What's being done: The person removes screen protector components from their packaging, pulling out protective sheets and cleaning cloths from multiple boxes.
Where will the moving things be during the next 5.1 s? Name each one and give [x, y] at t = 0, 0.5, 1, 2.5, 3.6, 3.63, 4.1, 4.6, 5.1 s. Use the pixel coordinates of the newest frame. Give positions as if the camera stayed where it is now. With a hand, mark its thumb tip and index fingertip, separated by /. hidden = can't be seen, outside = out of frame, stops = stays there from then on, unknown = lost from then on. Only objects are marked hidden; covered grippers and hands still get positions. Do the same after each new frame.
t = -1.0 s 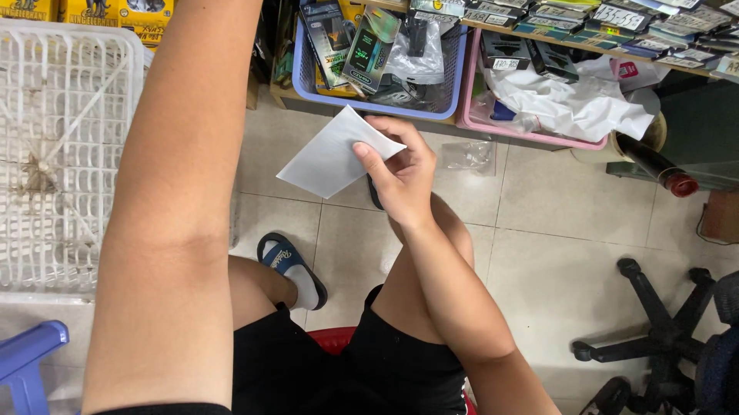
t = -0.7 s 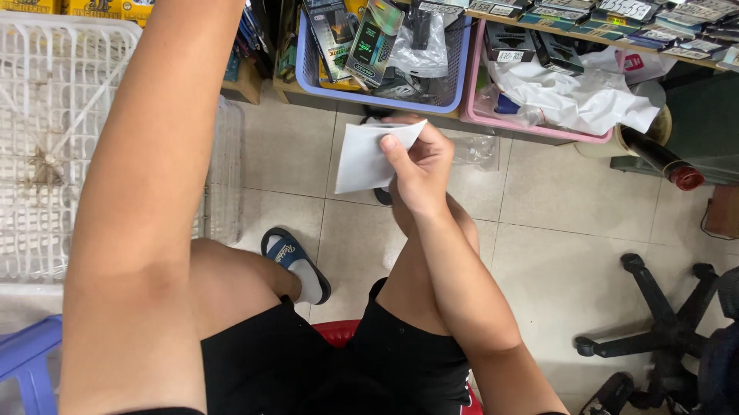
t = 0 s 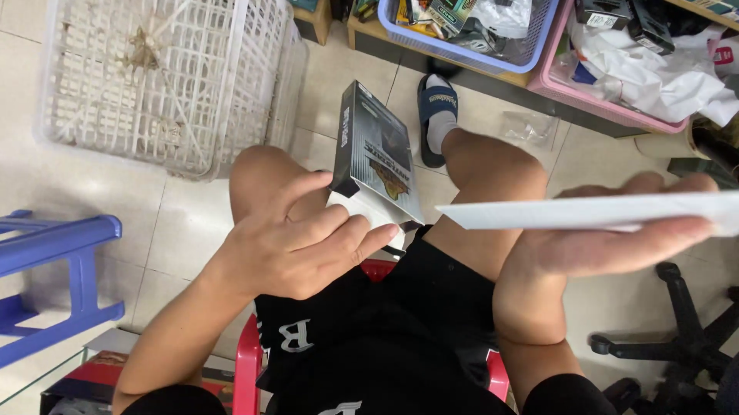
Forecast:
white screen protector sleeve: [600, 212] [452, 253] [451, 272] hidden hidden hidden hidden hidden hidden
gray and black screen protector box: [376, 159] [383, 194] [364, 205] [355, 251] [354, 252] [355, 252] [362, 244] [363, 236] [348, 251]
left hand: [374, 233]/[394, 227] [374, 257]/[397, 233] [372, 262]/[397, 233] [319, 280]/[334, 265] [333, 297]/[347, 288] [333, 297]/[349, 290] [335, 297]/[358, 287] [341, 292]/[365, 284] [357, 286]/[342, 270]
right hand: [696, 225]/[675, 198] [525, 292]/[566, 296] [493, 298]/[564, 328] [392, 293]/[405, 280] [389, 295]/[392, 291] [390, 296]/[393, 293] [394, 297]/[403, 277] [386, 293]/[393, 273] [371, 283]/[397, 261]

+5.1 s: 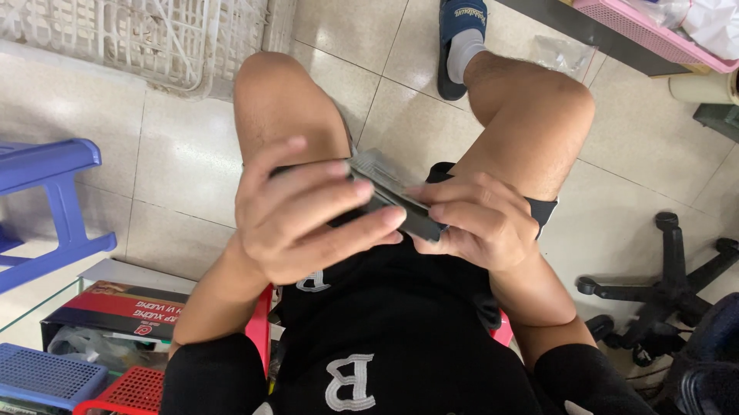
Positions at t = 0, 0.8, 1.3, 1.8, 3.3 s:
gray and black screen protector box: [387, 198] [388, 215] [380, 224] [372, 223] [389, 206]
left hand: [395, 238]/[392, 216] [383, 294]/[386, 166] [383, 292]/[406, 229] [352, 288]/[394, 232] [409, 263]/[419, 152]
right hand: [407, 236]/[439, 212] [396, 236]/[412, 218] [389, 246]/[402, 233] [387, 241]/[427, 205] [405, 246]/[404, 246]

